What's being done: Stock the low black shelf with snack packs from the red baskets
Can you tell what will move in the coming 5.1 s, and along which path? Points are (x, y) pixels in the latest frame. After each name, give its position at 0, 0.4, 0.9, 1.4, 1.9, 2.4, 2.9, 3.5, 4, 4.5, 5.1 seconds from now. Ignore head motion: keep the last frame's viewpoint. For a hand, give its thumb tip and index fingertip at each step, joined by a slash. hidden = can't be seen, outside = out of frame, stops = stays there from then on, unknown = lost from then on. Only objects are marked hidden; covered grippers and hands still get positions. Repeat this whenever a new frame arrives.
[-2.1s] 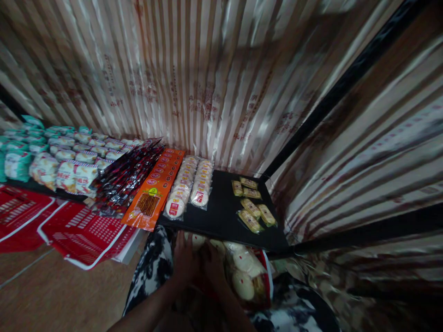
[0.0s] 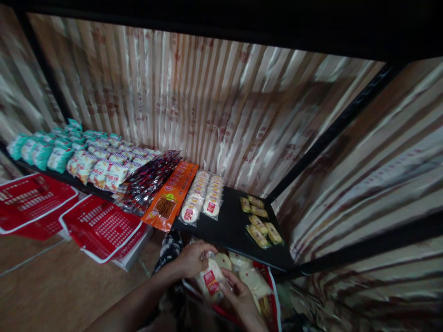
round white rice cracker pack with red label: (211, 279) (217, 232) (216, 218) (213, 213) stops
round white rice cracker pack with red label: hidden hidden hidden hidden hidden hidden (245, 299) (239, 295) (227, 281) (221, 264) (218, 265)
left hand: (204, 261)/(216, 253) (207, 253)/(215, 240) (207, 244)/(213, 224) (207, 236)/(212, 219) (206, 232)/(209, 220) (216, 263)/(221, 264) (232, 307)/(236, 310) (234, 323)/(236, 306) (220, 279)/(223, 273) (215, 257)/(214, 259) (208, 266)/(218, 260)
right hand: (221, 280)/(217, 271) (222, 240)/(221, 238) (217, 224)/(217, 223) (216, 218)/(215, 219) (216, 218)/(216, 216) (239, 255)/(238, 251) (253, 303)/(259, 295) (244, 301)/(251, 288) (237, 273)/(231, 272) (228, 267)/(227, 268) (221, 269)/(220, 258)

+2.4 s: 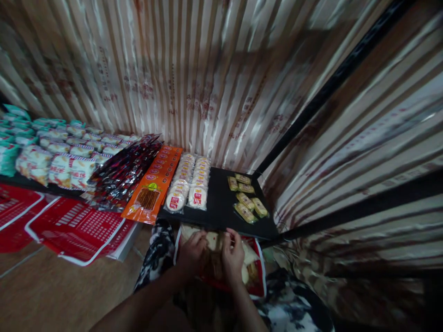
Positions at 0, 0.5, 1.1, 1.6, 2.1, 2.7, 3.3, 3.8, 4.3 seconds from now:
round white rice cracker pack with red label: hidden (236, 269) (230, 267) (218, 260) (210, 247) (206, 249) (200, 215) (196, 205) (197, 204)
left hand: (206, 246)/(211, 246) (224, 280)/(228, 280) (226, 293)/(228, 277) (211, 259)/(213, 253) (204, 242)/(204, 242) (197, 252)/(207, 243) (194, 237)/(201, 221) (192, 227)/(197, 211) (192, 232)/(199, 222)
right hand: (228, 234)/(227, 230) (243, 271)/(248, 262) (235, 272)/(241, 259) (226, 252)/(221, 251) (217, 250)/(217, 249) (211, 253)/(209, 240) (205, 215)/(205, 216) (203, 206)/(204, 205) (214, 217)/(214, 214)

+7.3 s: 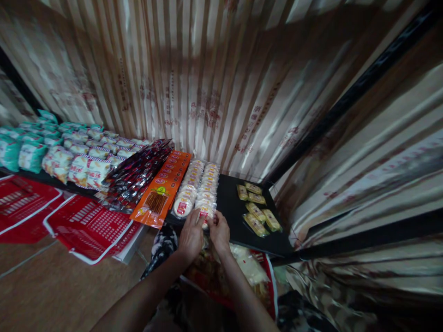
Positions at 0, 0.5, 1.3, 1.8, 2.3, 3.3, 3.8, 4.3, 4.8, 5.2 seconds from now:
round white rice cracker pack with red label: hidden hidden (198, 244) (202, 251) (203, 257) (198, 267) (182, 228) (181, 216) (184, 211) (184, 209)
left hand: (199, 228)/(205, 217) (197, 232)/(205, 220) (189, 249)/(194, 240) (199, 258)/(204, 252) (202, 281)/(211, 269) (186, 267)/(192, 263) (174, 231)/(177, 216) (179, 232)/(183, 219) (180, 224)/(185, 211) (182, 221)/(187, 208)
right hand: (210, 218)/(212, 212) (212, 222)/(218, 214) (205, 252)/(202, 248) (207, 260)/(204, 258) unknown

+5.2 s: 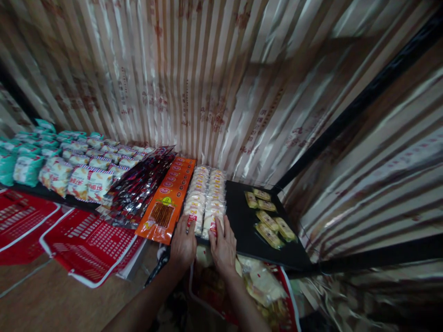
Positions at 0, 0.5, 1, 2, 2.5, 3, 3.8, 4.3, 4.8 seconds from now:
round white rice cracker pack with red label: hidden (203, 255) (204, 255) (214, 265) (214, 246) (215, 237) (216, 231) (215, 227) (215, 227)
left hand: (190, 234)/(195, 219) (196, 264)/(202, 258) (200, 263)/(204, 265) (205, 269)/(206, 261) (204, 250)/(206, 235) (208, 247)/(214, 234) (211, 239)/(215, 228) (213, 272)/(220, 265) (212, 260)/(215, 249)
right hand: (212, 231)/(216, 217) (220, 267)/(215, 260) (211, 273)/(205, 259) (221, 271)/(219, 262) (222, 249)/(221, 243) (223, 238)/(221, 235) (224, 231)/(224, 227) (221, 268)/(218, 261) (219, 249)/(216, 251)

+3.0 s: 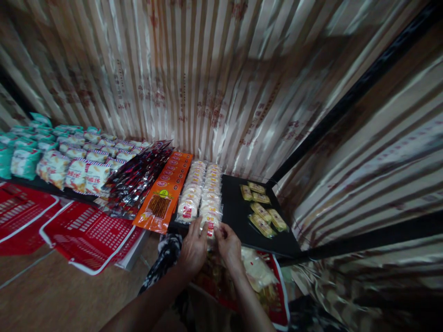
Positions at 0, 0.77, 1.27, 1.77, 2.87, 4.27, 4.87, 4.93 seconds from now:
round white rice cracker pack with red label: (210, 227) (211, 222) (211, 217) stops
round white rice cracker pack with red label: hidden hidden hidden hidden (202, 266) (189, 208) stops
left hand: (203, 236)/(209, 224) (206, 229)/(211, 219) (208, 260)/(215, 253) (208, 250)/(211, 240) (194, 268)/(195, 263) (191, 218)/(189, 202) (197, 217)/(194, 199) (198, 217)/(194, 200)
right hand: (217, 228)/(216, 226) (219, 221)/(220, 219) (216, 257)/(213, 250) (214, 240)/(212, 242) (214, 266)/(213, 262) (209, 224)/(213, 212) (206, 221)/(213, 209) (206, 221)/(213, 209)

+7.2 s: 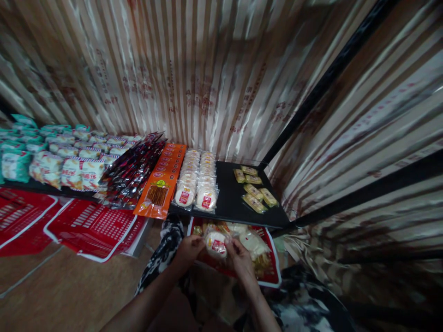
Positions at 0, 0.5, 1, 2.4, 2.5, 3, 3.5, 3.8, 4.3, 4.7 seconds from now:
round white rice cracker pack with red label: (217, 243) (208, 239) (191, 212) (189, 196) stops
round white rice cracker pack with red label: hidden hidden hidden hidden hidden hidden hidden (226, 230) (212, 241) (210, 248)
left hand: (208, 242)/(205, 245) (202, 231)/(203, 232) (189, 218)/(182, 202) (189, 203)/(188, 191) (189, 203)/(188, 191) (191, 218)/(193, 205) (218, 257)/(224, 254) (218, 247)/(218, 240) (205, 246)/(206, 248) (203, 242)/(205, 248)
right hand: (226, 240)/(224, 242) (218, 240)/(216, 235) (197, 218)/(199, 221) (209, 202)/(212, 193) (209, 202)/(212, 192) (234, 234)/(230, 228) (243, 228)/(244, 231) (234, 236)/(230, 234) (217, 254)/(212, 250) (224, 252)/(222, 250)

